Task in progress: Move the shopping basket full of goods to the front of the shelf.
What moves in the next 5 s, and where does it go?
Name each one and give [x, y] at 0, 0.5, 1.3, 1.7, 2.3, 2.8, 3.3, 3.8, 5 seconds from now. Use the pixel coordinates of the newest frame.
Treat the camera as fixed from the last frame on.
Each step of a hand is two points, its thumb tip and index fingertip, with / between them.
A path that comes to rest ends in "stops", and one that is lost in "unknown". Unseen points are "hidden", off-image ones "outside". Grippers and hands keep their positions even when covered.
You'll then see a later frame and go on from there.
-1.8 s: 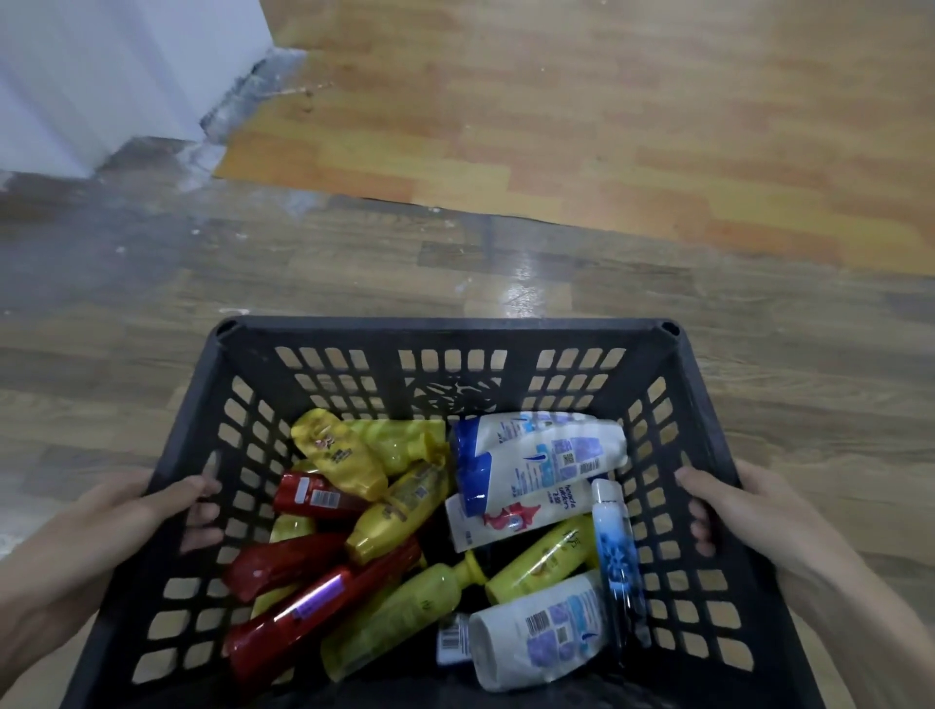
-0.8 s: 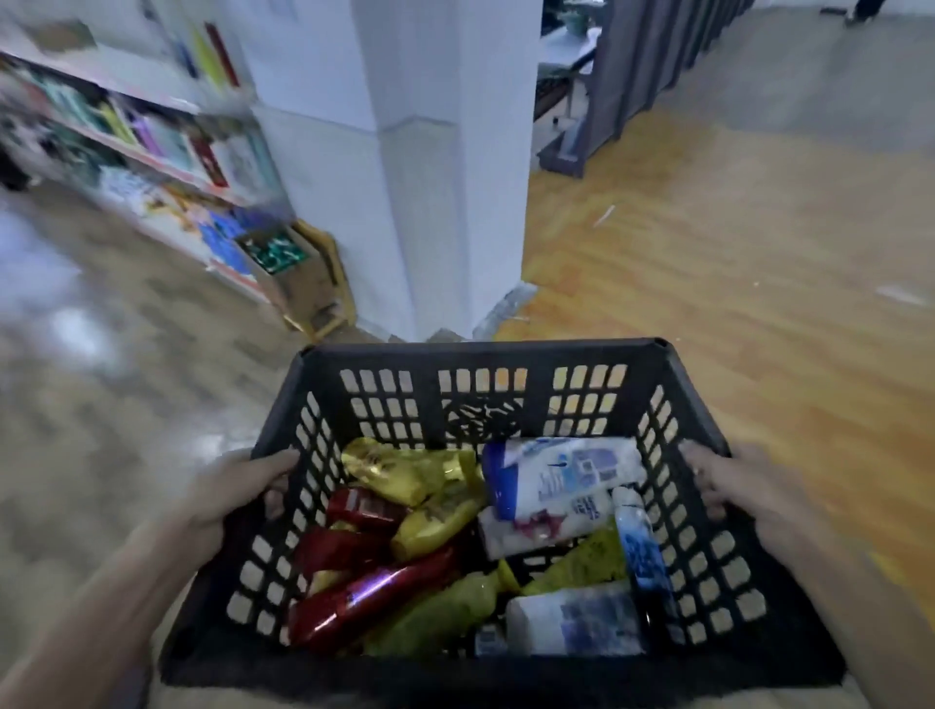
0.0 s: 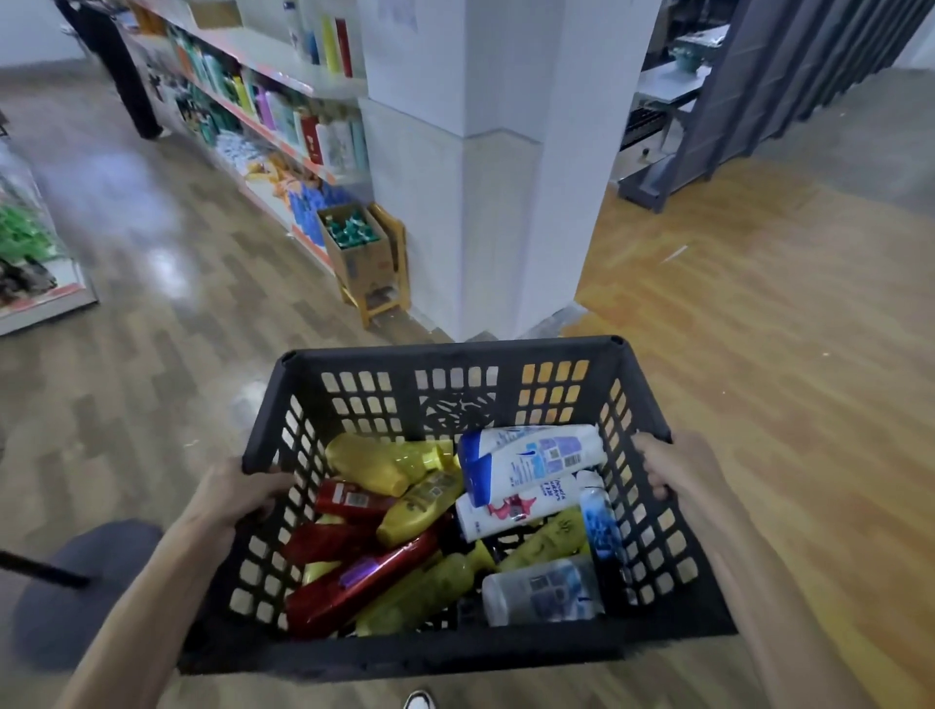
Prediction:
black plastic shopping basket: [459, 512] [469, 526] [391, 482] [352, 395] [316, 304] [264, 267] [208, 219] [155, 174] [84, 112]
white Head & Shoulders bottle with blue cap: [511, 439] [509, 448] [416, 409] [369, 331] [324, 256] [273, 228] [216, 184] [165, 145] [96, 94]
white Head & Shoulders bottle with blue cap: [535, 462] [536, 469] [443, 422] [394, 341] [345, 263] [290, 233] [232, 188] [180, 149] [105, 96]
pale yellow bottle with yellow cap: [424, 592] [438, 616] [375, 565] [332, 460] [305, 352] [252, 303] [196, 248] [144, 197] [68, 125]
pale yellow bottle with yellow cap: [548, 542] [552, 548] [470, 485] [417, 394] [367, 300] [309, 262] [247, 214] [191, 171] [108, 110]
left hand: [292, 484]/[280, 482] [289, 521]/[279, 535] [210, 496]/[200, 514] [193, 403]/[182, 415] [185, 323]/[180, 336] [147, 281]/[141, 288] [103, 234]/[97, 235] [62, 182]/[57, 185] [14, 109]/[10, 109]
right hand: [637, 438]/[641, 450] [619, 438]/[629, 456] [519, 379]/[527, 392] [472, 310]/[477, 318] [403, 242]/[411, 257] [347, 217]/[352, 221] [288, 176]/[287, 176] [228, 143]/[230, 145] [150, 99]/[154, 98]

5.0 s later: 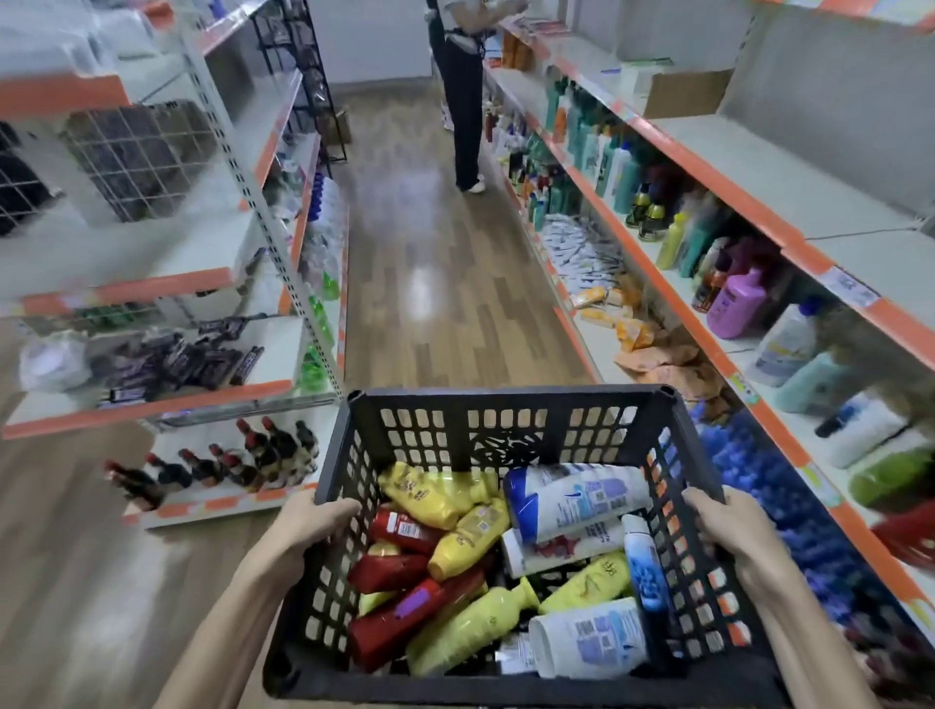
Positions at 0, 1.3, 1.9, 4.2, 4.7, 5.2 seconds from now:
black plastic shopping basket: [514, 550] [555, 112] [612, 80] [705, 444] [662, 508] [646, 502]
white Head & Shoulders bottle with blue cap: [558, 477] [615, 322] [657, 341] [707, 571] [691, 589] [683, 589]
white Head & Shoulders bottle with blue cap: [581, 500] [610, 338] [643, 353] [695, 587] [678, 603] [674, 602]
pale yellow bottle with yellow cap: [470, 627] [516, 282] [563, 258] [627, 504] [612, 529] [609, 538]
pale yellow bottle with yellow cap: [589, 585] [571, 353] [592, 352] [651, 586] [637, 604] [637, 603]
left hand: [357, 511]/[348, 515] [516, 227]/[513, 230] [592, 220]/[587, 217] [639, 451]/[636, 445] unknown
right hand: [682, 492]/[706, 516] [655, 339]/[645, 342] [666, 346]/[657, 348] [725, 624]/[720, 625] [704, 634]/[697, 633] [694, 641]/[683, 641]

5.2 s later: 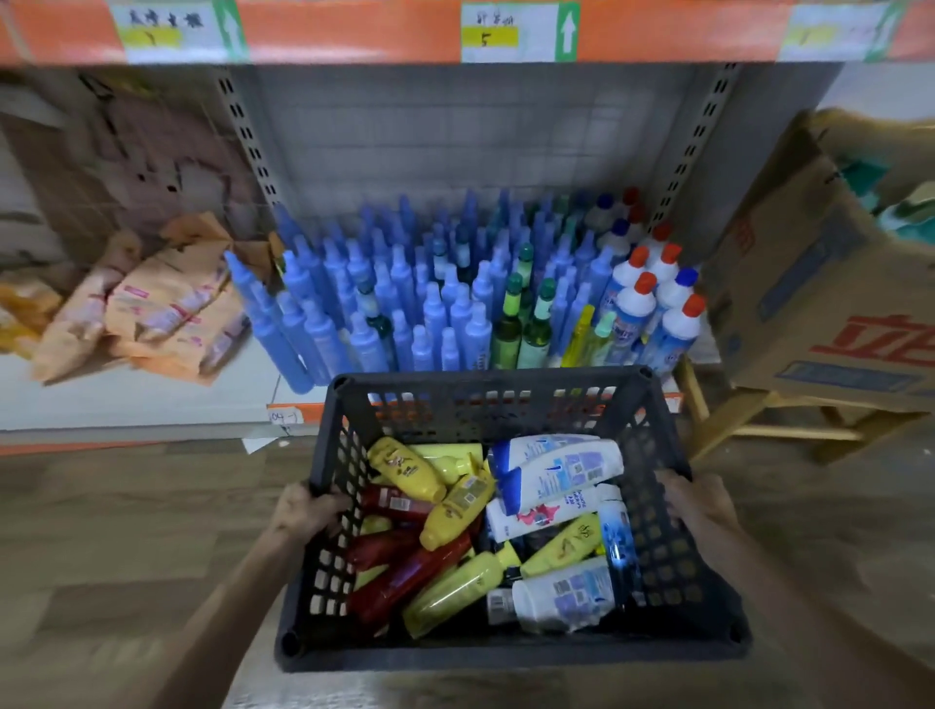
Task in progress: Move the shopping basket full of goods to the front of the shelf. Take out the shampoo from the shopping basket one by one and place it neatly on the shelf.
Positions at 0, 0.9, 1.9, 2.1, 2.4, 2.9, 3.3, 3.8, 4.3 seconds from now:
black plastic shopping basket: [503, 522] [494, 347] stops
white Head & Shoulders bottle with blue cap: [561, 472] [552, 483] stops
pale yellow bottle with yellow cap: [459, 591] [477, 573] [477, 573] [477, 573] [477, 573] [477, 573] [477, 573] [477, 573] hidden
left hand: [349, 506]/[342, 507] [403, 481]/[396, 416] unknown
right hand: [659, 474]/[665, 496] [583, 475]/[595, 421] unknown

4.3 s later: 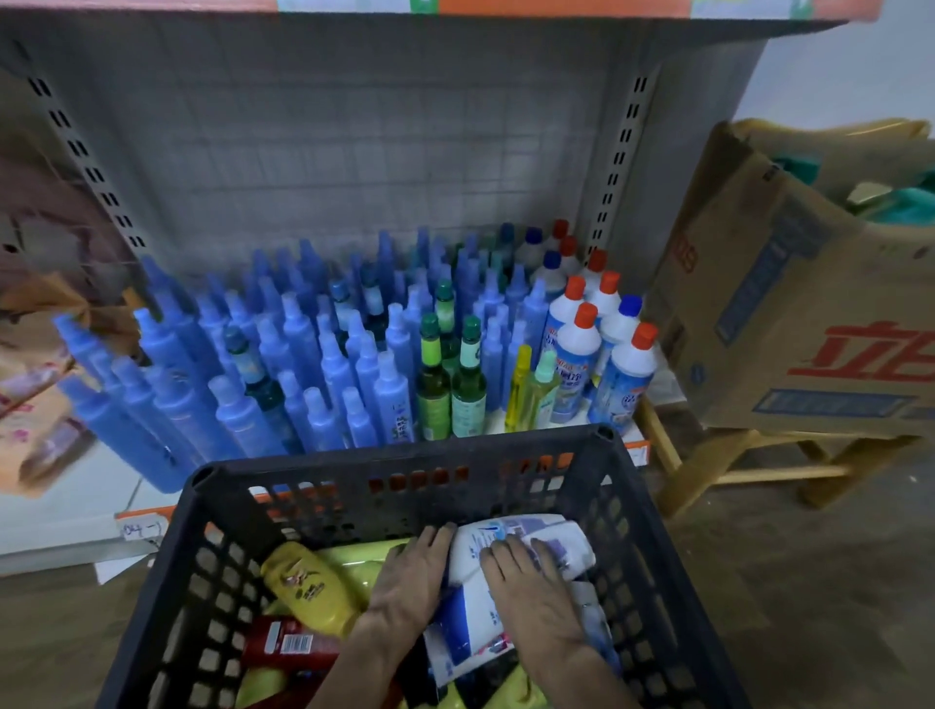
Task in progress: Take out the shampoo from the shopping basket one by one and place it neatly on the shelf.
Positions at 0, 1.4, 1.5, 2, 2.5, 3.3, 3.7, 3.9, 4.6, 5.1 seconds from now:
white Head & Shoulders bottle with blue cap: [489, 537] [326, 186] outside hidden hidden hidden hidden hidden hidden hidden
white Head & Shoulders bottle with blue cap: [504, 588] [527, 228] outside hidden hidden hidden hidden hidden hidden hidden
left hand: [449, 575]/[453, 515] [332, 159]/[311, 140] outside unknown
right hand: [493, 648]/[492, 593] [430, 170]/[535, 150] outside unknown

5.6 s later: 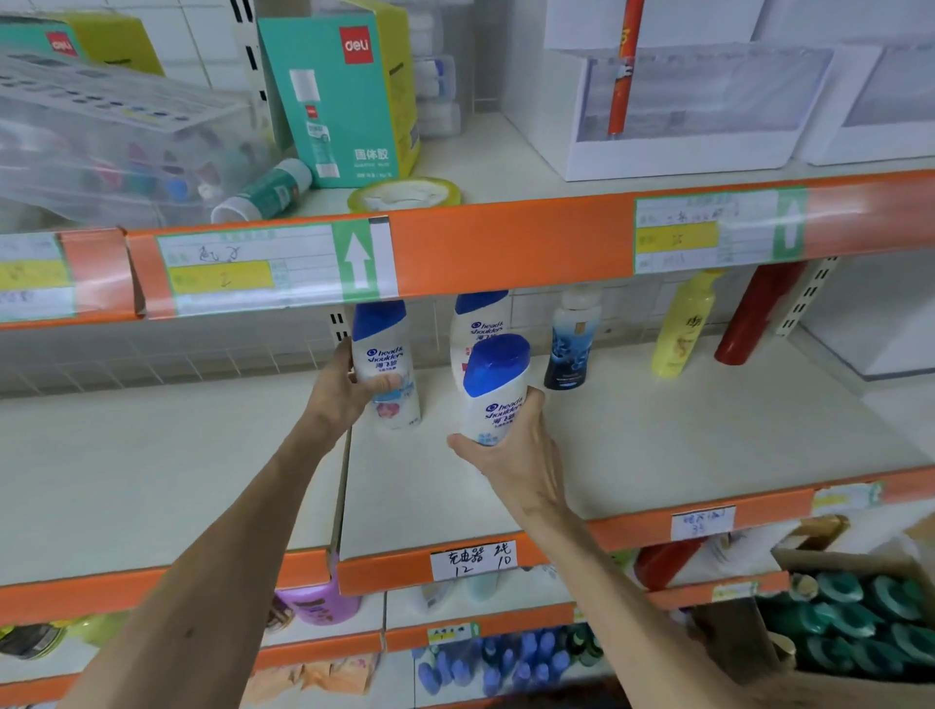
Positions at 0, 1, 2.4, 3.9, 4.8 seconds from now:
white Head & Shoulders bottle with blue cap: [386, 363] [387, 352] [392, 344] stops
white Head & Shoulders bottle with blue cap: [495, 401] [480, 395] [481, 377] [493, 385] [493, 385]
left hand: [401, 378]/[381, 345] [401, 371]/[380, 346] [401, 438]/[404, 432] [486, 521]/[498, 510] outside
right hand: [449, 440]/[507, 403] [452, 436]/[485, 399] [471, 426]/[485, 389] [690, 543]/[689, 520] outside

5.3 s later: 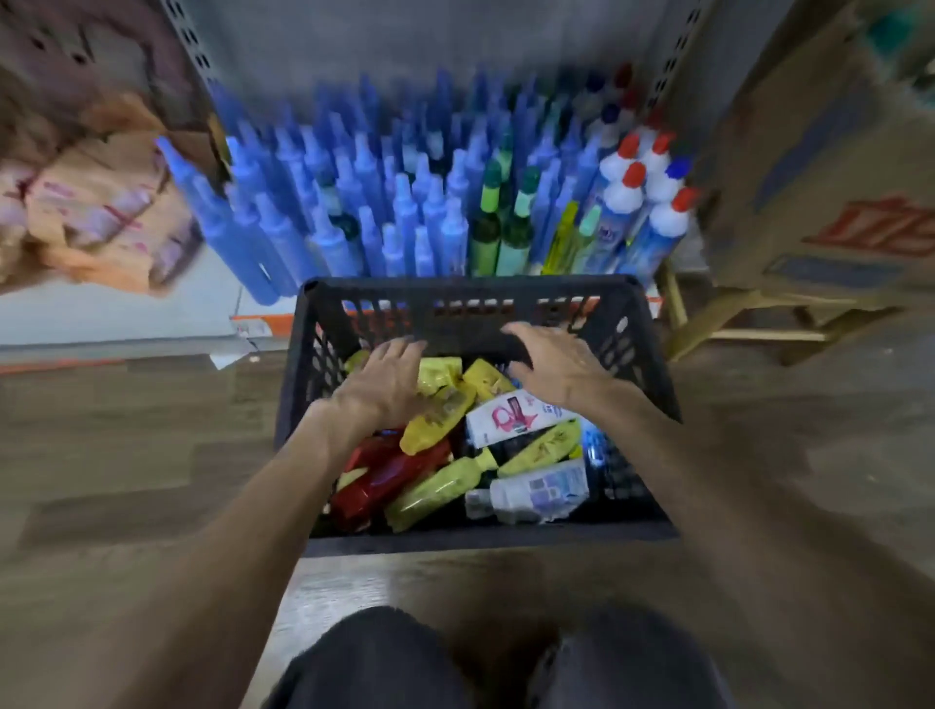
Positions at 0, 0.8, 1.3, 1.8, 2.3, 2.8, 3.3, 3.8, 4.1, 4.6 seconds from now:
pale yellow bottle with yellow cap: [438, 490] [470, 473] [463, 491] [452, 452] outside hidden hidden hidden hidden hidden
pale yellow bottle with yellow cap: [541, 449] [518, 466] [534, 454] [512, 457] [590, 91] hidden hidden hidden hidden hidden
left hand: [432, 399]/[421, 339] [461, 484]/[461, 461] [459, 504]/[458, 471] [468, 457]/[464, 409] [344, 65]/[266, 17] unknown
right hand: [510, 361]/[505, 324] [540, 461]/[525, 456] [534, 446]/[523, 441] [533, 451]/[512, 437] [529, 151]/[558, 125] unknown

